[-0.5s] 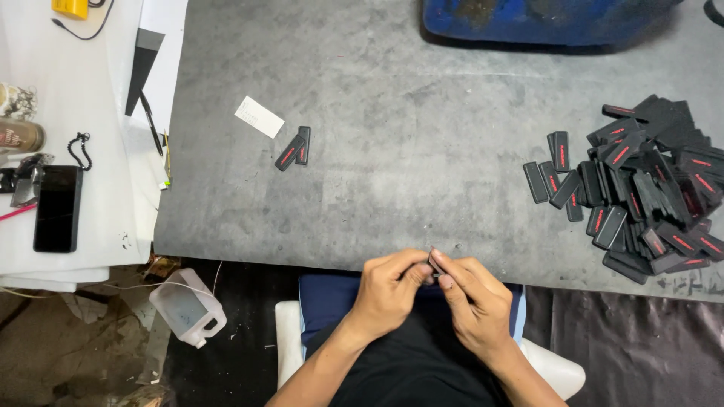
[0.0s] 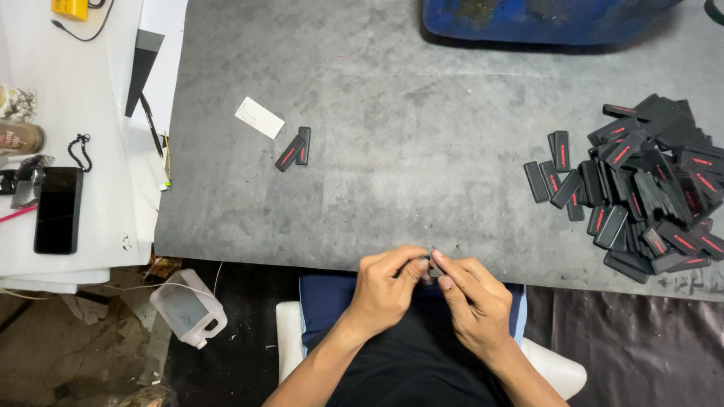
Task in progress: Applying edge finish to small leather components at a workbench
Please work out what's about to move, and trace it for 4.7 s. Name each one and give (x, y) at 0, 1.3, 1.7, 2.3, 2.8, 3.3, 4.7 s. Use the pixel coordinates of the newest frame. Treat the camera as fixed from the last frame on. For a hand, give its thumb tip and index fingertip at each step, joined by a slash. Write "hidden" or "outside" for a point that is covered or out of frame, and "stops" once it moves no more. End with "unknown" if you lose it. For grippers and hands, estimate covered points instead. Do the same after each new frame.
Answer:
small black leather tag: (429, 270) (407, 251) (410, 231) (424, 227) (420, 227) (420, 239) (416, 226)
small pinkish-gray sanding piece: (438, 265) (433, 273) (456, 243) (439, 215) (440, 220) (439, 234) (428, 202)
left hand: (426, 259)/(433, 258) (410, 248)/(415, 248) (411, 235)/(424, 225) (427, 203)/(435, 223) (426, 204)/(432, 228) (436, 212)/(436, 240) (427, 195)/(434, 210)
right hand: (445, 279)/(439, 255) (442, 283)/(434, 263) (462, 251)/(454, 230) (446, 220)/(437, 203) (450, 227)/(438, 211) (450, 246)/(439, 226) (439, 214)/(432, 194)

